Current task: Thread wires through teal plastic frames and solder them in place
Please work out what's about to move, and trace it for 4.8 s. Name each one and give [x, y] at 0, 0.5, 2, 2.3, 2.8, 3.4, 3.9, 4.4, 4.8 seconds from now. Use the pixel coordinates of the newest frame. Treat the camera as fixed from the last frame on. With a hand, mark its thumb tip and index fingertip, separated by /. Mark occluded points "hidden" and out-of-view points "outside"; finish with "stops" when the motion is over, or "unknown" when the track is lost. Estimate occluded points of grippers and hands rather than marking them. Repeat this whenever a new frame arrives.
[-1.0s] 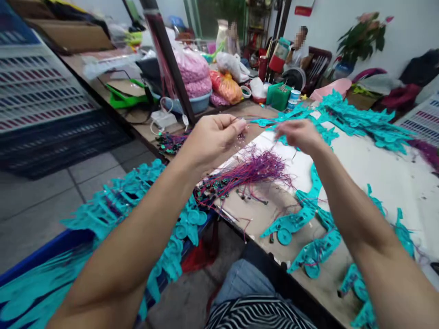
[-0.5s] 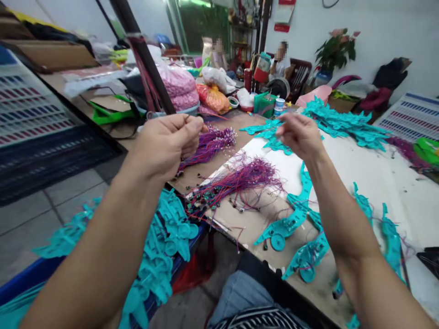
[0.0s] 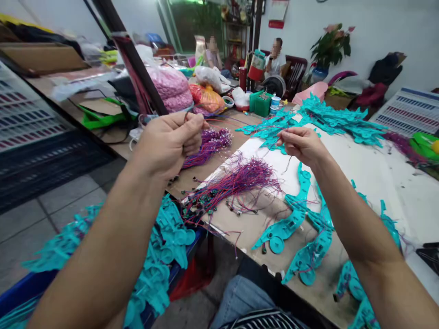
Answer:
red and blue wire harness: [247, 125] [258, 138] [272, 165] [273, 167] [273, 166] [287, 140] [246, 131] [231, 143] hidden
left hand: [213, 113]/[207, 129] [240, 148]/[228, 147] [273, 162]/[275, 165] [272, 162]/[274, 167] [281, 164]/[273, 163] [263, 150]/[261, 150] [219, 121]/[214, 120] [213, 133]/[210, 128] [232, 165]/[230, 169]
right hand: [279, 131]/[277, 140] [275, 142]/[277, 148] [276, 161]/[274, 163] [277, 163]/[274, 166] [278, 165]/[275, 166] [319, 143]/[323, 145] [280, 145]/[285, 146] [261, 152]/[259, 149] [268, 169]/[268, 172]

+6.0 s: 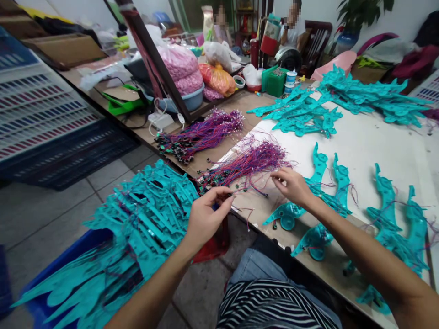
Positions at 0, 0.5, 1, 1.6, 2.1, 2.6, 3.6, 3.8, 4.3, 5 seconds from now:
red and blue wire harness: [250, 183] [253, 143] [245, 117] [248, 115] [244, 78] [243, 100] [386, 107] [310, 134] [293, 87] [290, 122]
left hand: [234, 197]/[234, 194] [243, 141]/[233, 140] [226, 101]/[211, 103] [221, 101]/[214, 98] [178, 49]/[170, 38] [164, 65]/[149, 55] [332, 139]/[313, 145] [309, 75]/[289, 91] outside [295, 65]/[284, 86]
right hand: [273, 178]/[268, 180] [270, 164]/[263, 157] [271, 122]/[272, 129] [288, 115]/[290, 119] [302, 119]/[305, 125] [333, 148]/[325, 149] outside [391, 122]/[388, 112] [278, 146]/[277, 143] [310, 119]/[306, 124]

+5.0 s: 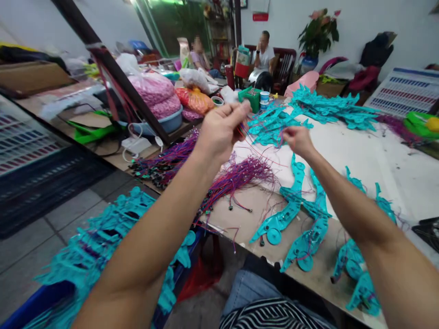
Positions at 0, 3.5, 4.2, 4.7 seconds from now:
red and blue wire harness: [261, 142] hidden hidden outside
right hand: [280, 135]/[278, 140] outside outside [425, 141]/[418, 120]

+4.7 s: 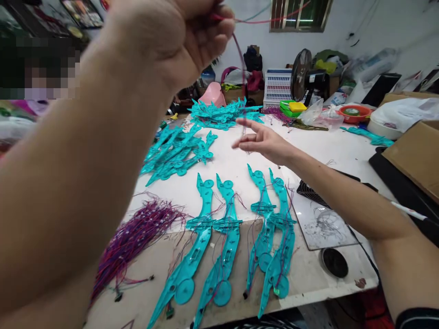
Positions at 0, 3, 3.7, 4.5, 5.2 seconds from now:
red and blue wire harness: [240, 59] [159, 265] [157, 267] [178, 263] [192, 253]
white-handled soldering iron: [406, 211] hidden [223, 286] [279, 294] [368, 252]
left hand: [174, 23]/outside [158, 269]/[158, 265] [156, 271]/[160, 266] [189, 273]/[192, 274] [196, 266]/[193, 264]

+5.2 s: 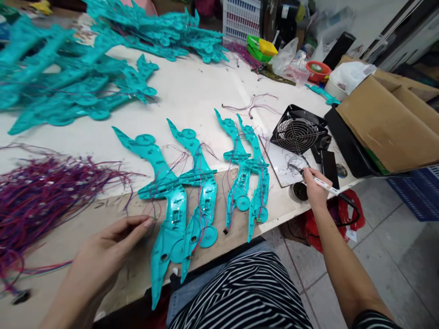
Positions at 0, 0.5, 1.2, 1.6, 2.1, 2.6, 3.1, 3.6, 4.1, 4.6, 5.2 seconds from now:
red and blue wire harness: [151, 210] [156, 207] [145, 216] [145, 217] [144, 218] [145, 219] [147, 221] [125, 245] [137, 239] stops
white-handled soldering iron: [321, 183] [322, 177] [239, 239] [224, 238] [227, 235] [215, 215] [196, 214] [187, 240] [223, 251] [218, 255] [234, 247]
left hand: [162, 221]/[155, 223] [166, 219]/[159, 220] [168, 214]/[169, 215] [168, 214]/[170, 215] [168, 214]/[170, 215] [168, 214]/[170, 216] [168, 217]/[169, 209] [161, 229]/[171, 225] [159, 230]/[164, 231] stops
right hand: [306, 169]/[303, 169] [305, 164]/[302, 165] [210, 227]/[201, 225] [194, 228]/[186, 225] [199, 224]/[190, 222] [191, 205]/[180, 200] [176, 204]/[158, 202] [162, 232]/[143, 227] [195, 243]/[181, 246] [188, 247]/[174, 251] [210, 233]/[194, 234]

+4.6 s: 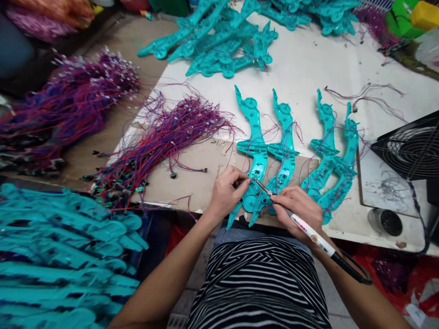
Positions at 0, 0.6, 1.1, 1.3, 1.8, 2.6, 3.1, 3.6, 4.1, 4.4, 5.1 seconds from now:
red and blue wire harness: [245, 177] [245, 177] [247, 178] [248, 165] stops
white-handled soldering iron: [304, 227] [327, 230] [339, 220] [355, 224] [367, 230] [375, 239] [342, 236] [344, 237] [344, 236] [349, 235] [357, 235]
red and blue wire harness: hidden hidden [274, 185] [274, 185] [283, 171] [276, 170] [273, 176] [272, 176] [272, 176] [274, 176] [262, 166]
left hand: [247, 179]/[249, 182] [248, 180]/[249, 183] [248, 180]/[249, 178] [260, 179]/[259, 173] [292, 178]/[288, 180] [281, 174]/[279, 178] [274, 181]/[272, 184] [272, 181]/[272, 184] [272, 182]/[272, 184] [272, 176]/[272, 175] [261, 166]/[256, 168]
right hand: [274, 204]/[267, 201] [296, 204]/[290, 197] [318, 198]/[316, 184] [330, 200]/[329, 186] [341, 204]/[342, 190] [342, 213]/[336, 197] [312, 209]/[304, 205] [311, 208]/[305, 206] [312, 208]/[305, 204] [318, 207]/[311, 202] [323, 205]/[317, 200]

